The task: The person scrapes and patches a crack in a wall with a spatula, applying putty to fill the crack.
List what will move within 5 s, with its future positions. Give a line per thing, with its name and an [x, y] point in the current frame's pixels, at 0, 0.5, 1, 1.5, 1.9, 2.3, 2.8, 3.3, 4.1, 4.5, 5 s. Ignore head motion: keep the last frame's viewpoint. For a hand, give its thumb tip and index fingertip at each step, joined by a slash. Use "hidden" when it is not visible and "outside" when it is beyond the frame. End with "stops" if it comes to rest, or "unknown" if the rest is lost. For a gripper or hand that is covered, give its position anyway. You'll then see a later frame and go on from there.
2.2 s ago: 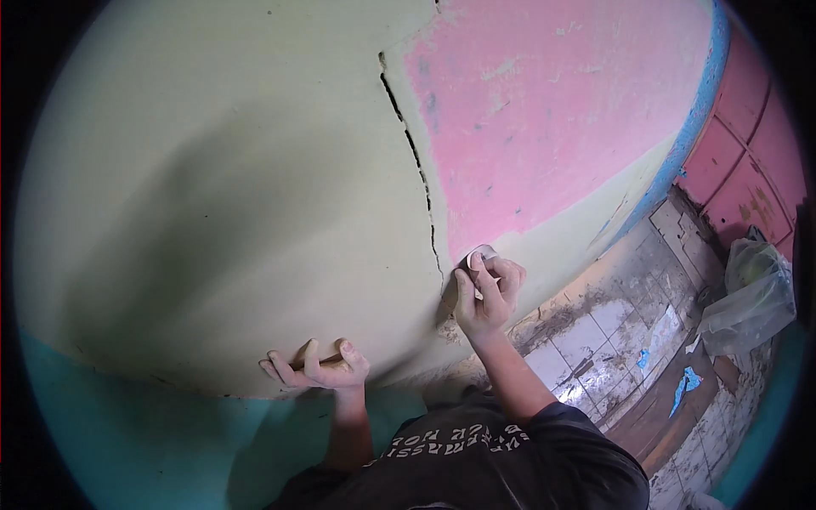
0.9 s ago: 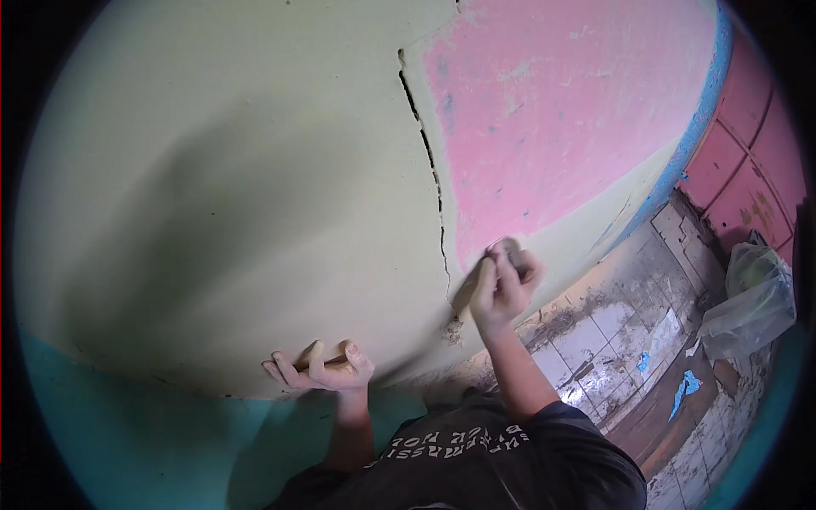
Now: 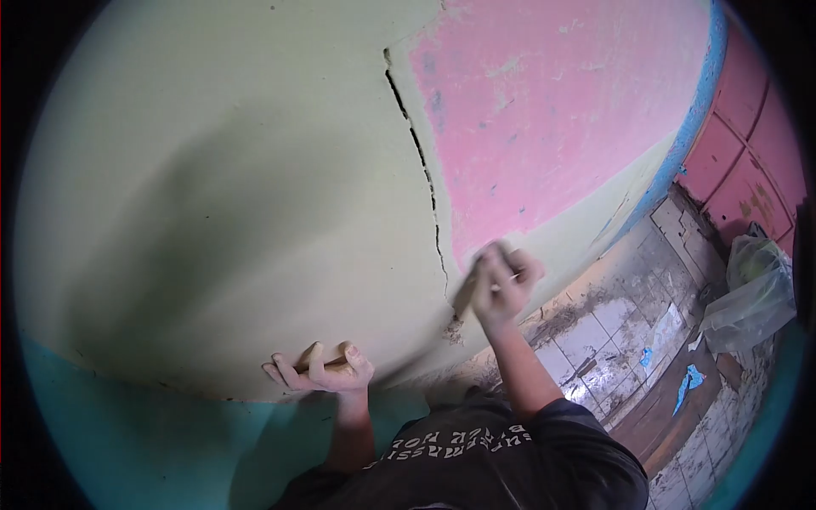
small folded piece of sandpaper: [497, 252] [495, 252] [497, 253] [502, 246] [468, 264] [508, 243] [509, 240] [505, 247] [510, 246] [487, 261] [475, 267]
right hand: [474, 262]/[478, 253] [482, 257]/[486, 247] [474, 260]/[483, 249] [478, 257]/[487, 242] [468, 268]/[468, 259] [478, 255]/[494, 241] [482, 251]/[496, 238] [482, 257]/[495, 243] [483, 259]/[489, 248] [483, 268]/[487, 255] [476, 272]/[478, 262]

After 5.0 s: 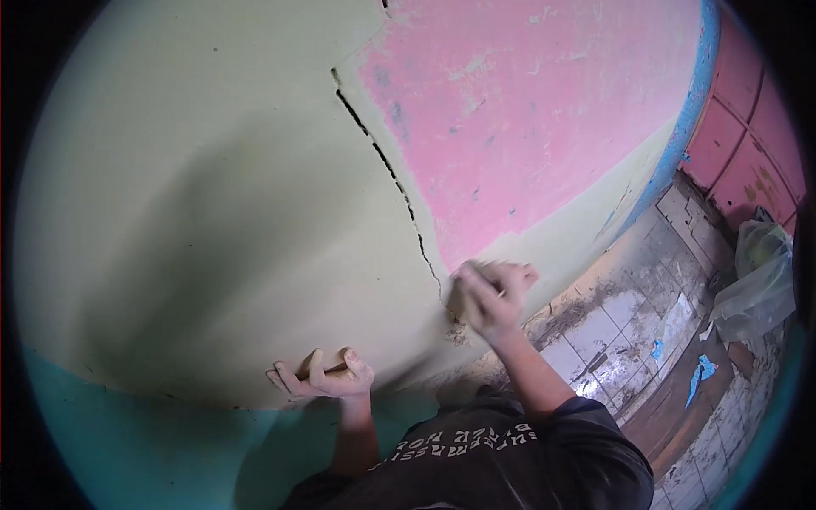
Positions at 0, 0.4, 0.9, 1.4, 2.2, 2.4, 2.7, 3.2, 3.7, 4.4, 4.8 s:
small folded piece of sandpaper: [468, 270] [518, 239] [520, 240] [517, 241] [523, 238] [493, 255] [506, 247] [475, 270] [468, 272] [522, 239] [485, 264]
right hand: [470, 276]/[470, 266] [491, 253]/[495, 241] [500, 249]/[507, 237] [497, 253]/[506, 239] [502, 248]/[512, 234] [490, 260]/[493, 248] [485, 261]/[488, 253] [478, 273]/[476, 266] [483, 268]/[482, 256] [497, 254]/[504, 241] [478, 274]/[477, 265]

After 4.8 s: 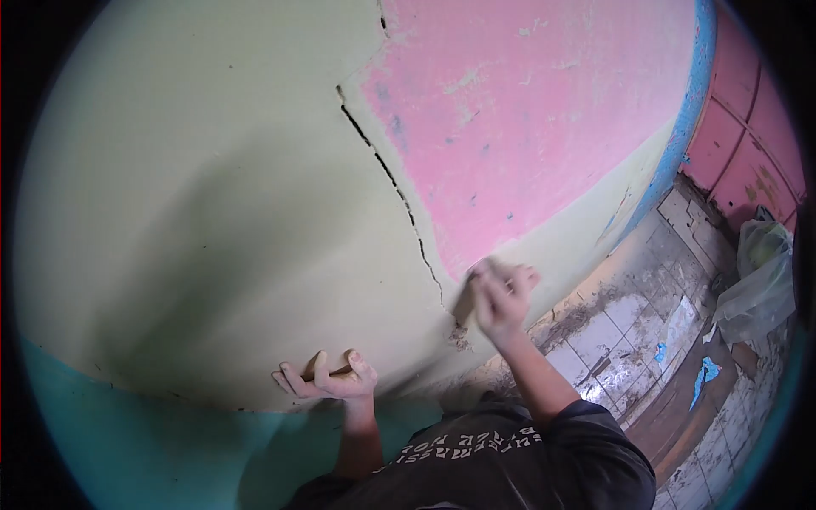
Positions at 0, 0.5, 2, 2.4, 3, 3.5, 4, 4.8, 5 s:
small folded piece of sandpaper: [485, 268] [508, 253] [471, 276] [526, 238] [495, 253] [511, 251] [525, 245] [530, 240] [491, 267]
right hand: [478, 278]/[477, 269] [486, 270]/[486, 258] [476, 280]/[474, 270] [496, 258]/[499, 245] [483, 266]/[482, 256] [488, 267]/[490, 255] [498, 263]/[501, 250] [498, 264]/[499, 254] [488, 278]/[485, 271]

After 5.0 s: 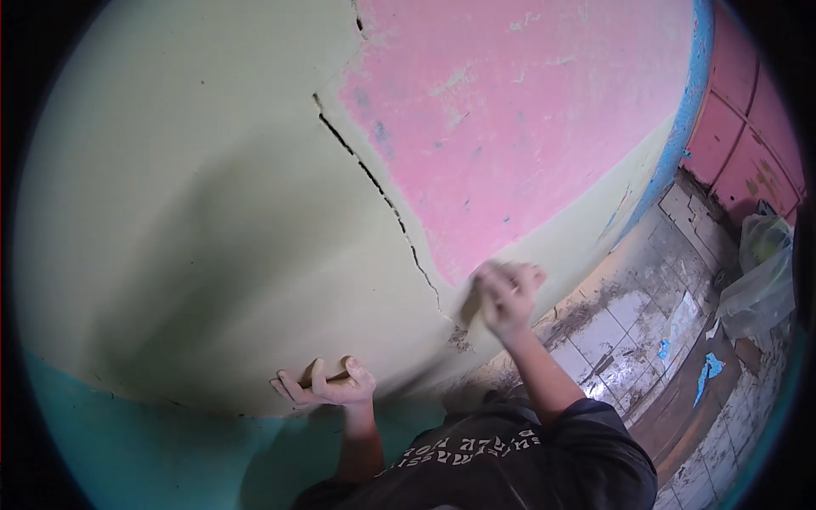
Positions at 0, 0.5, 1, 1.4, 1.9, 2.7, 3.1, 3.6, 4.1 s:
small folded piece of sandpaper: [488, 270] [466, 286] [482, 273] [497, 265] [469, 285] [487, 273] [499, 258] [476, 279] [534, 241]
right hand: [486, 281]/[482, 274] [467, 295]/[460, 289] [480, 282]/[475, 277] [491, 274]/[487, 264] [471, 291]/[466, 284] [486, 283]/[481, 275] [496, 267]/[493, 260] [475, 290]/[472, 281] [507, 266]/[506, 255]

